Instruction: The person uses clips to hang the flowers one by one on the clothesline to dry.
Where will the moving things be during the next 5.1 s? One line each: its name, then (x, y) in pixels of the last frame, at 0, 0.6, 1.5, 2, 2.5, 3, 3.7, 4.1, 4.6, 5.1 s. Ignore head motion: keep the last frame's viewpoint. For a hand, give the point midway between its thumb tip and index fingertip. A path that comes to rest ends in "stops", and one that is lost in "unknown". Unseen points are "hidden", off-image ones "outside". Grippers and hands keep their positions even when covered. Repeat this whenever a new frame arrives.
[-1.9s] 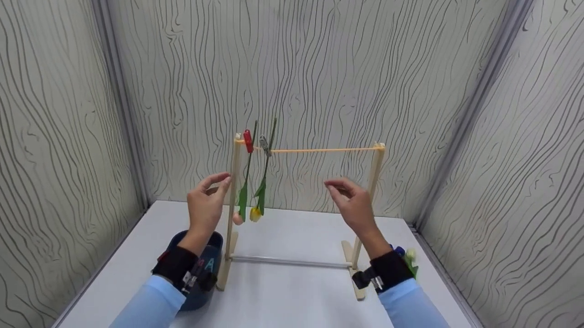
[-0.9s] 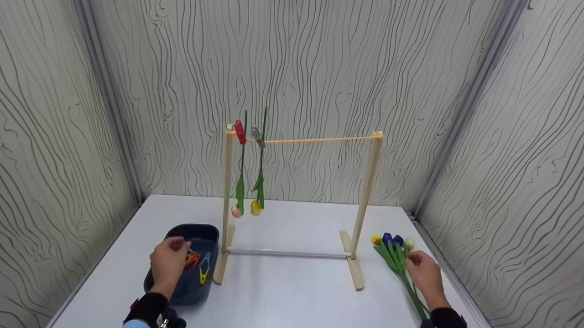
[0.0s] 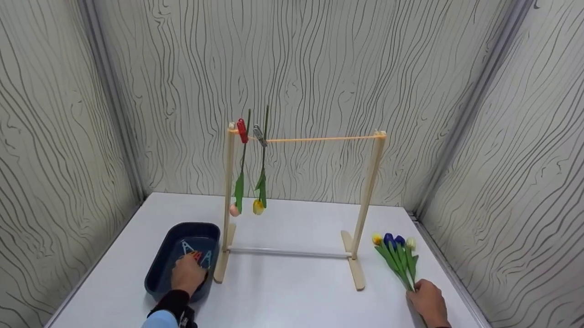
yellow clip: hidden hidden (203, 252) (210, 225) (250, 184) (280, 172) (283, 174) (282, 162) (284, 139) (279, 134)
orange-yellow tulip: (396, 266) (396, 266) (396, 266) (396, 267) (392, 265) (387, 264) (394, 241) (394, 224) (331, 204) (283, 181)
left hand: (208, 276) (208, 274) (209, 259) (218, 227) (258, 188) (287, 174) (290, 176) (289, 164) (291, 140) (285, 135)
right hand: (419, 302) (419, 306) (418, 298) (414, 294) (407, 292) (397, 292) (409, 245) (408, 213) (342, 191) (290, 169)

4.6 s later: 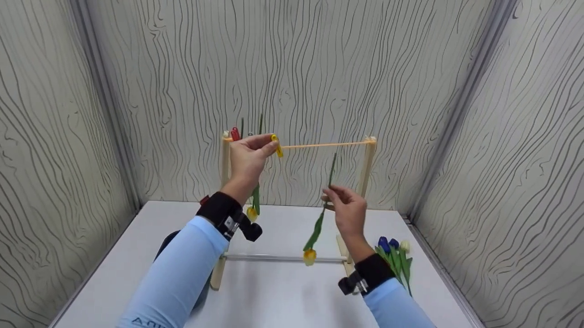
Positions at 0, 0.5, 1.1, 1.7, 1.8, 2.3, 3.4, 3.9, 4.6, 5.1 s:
orange-yellow tulip: (324, 209) (278, 187) (270, 186) (273, 181) stops
left hand: (284, 147) (279, 142) (281, 143) (280, 146) (280, 146) (277, 150) (270, 187) (252, 188) (186, 217) (197, 261)
right hand: (335, 196) (284, 175) (276, 172) (279, 168) (279, 168) (279, 168) (287, 176) (319, 188) (418, 244) (423, 295)

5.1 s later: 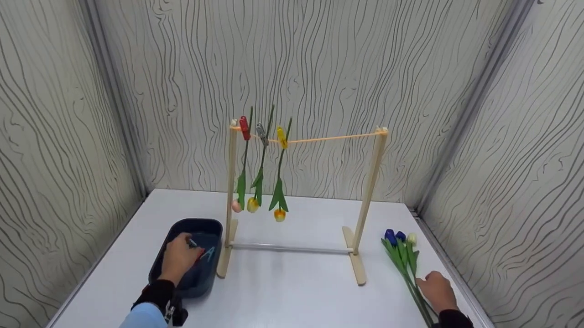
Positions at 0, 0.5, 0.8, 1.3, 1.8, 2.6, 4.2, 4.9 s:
left hand: (204, 249) (214, 264) (215, 266) (211, 266) (208, 263) (208, 270) (208, 250) (207, 247)
right hand: (429, 289) (426, 297) (424, 300) (423, 303) (423, 305) (423, 306) (423, 297) (419, 294)

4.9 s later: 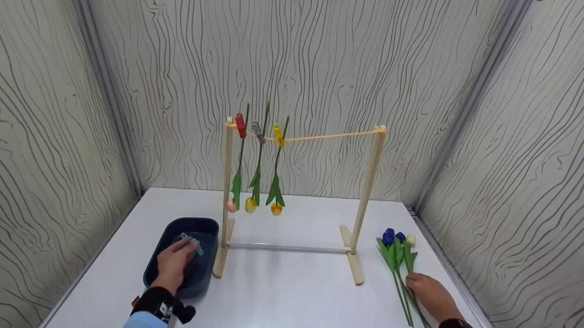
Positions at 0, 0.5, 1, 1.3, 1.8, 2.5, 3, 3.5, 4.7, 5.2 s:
light blue clip: (195, 245) (191, 241) (184, 228) (191, 212) (202, 185) (242, 138) (286, 126) (296, 131) (298, 139) hidden
white tulip: (410, 272) (415, 248) (428, 239) (404, 230) (373, 208) (340, 182) (322, 176) (305, 175) (296, 168) hidden
left hand: (203, 247) (195, 241) (187, 228) (193, 212) (204, 187) (244, 139) (292, 126) (303, 131) (304, 135) unknown
right hand: (417, 293) (422, 258) (435, 236) (413, 223) (381, 206) (347, 180) (327, 175) (312, 171) (299, 163) unknown

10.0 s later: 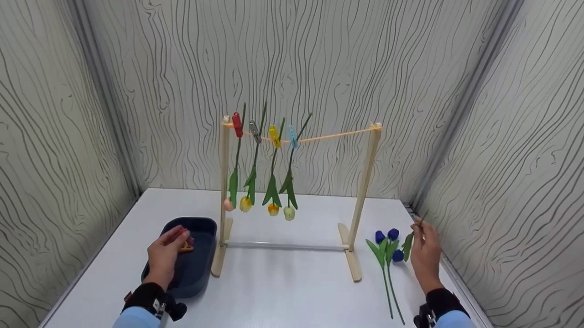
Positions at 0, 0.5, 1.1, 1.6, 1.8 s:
red clip: (186, 237) (189, 235) (201, 196) (255, 159) hidden
blue tulip: (413, 232) (415, 235) (408, 222) (369, 196) hidden
left hand: (192, 237) (195, 232) (206, 196) (261, 159) unknown
right hand: (422, 232) (423, 236) (417, 222) (376, 197) unknown

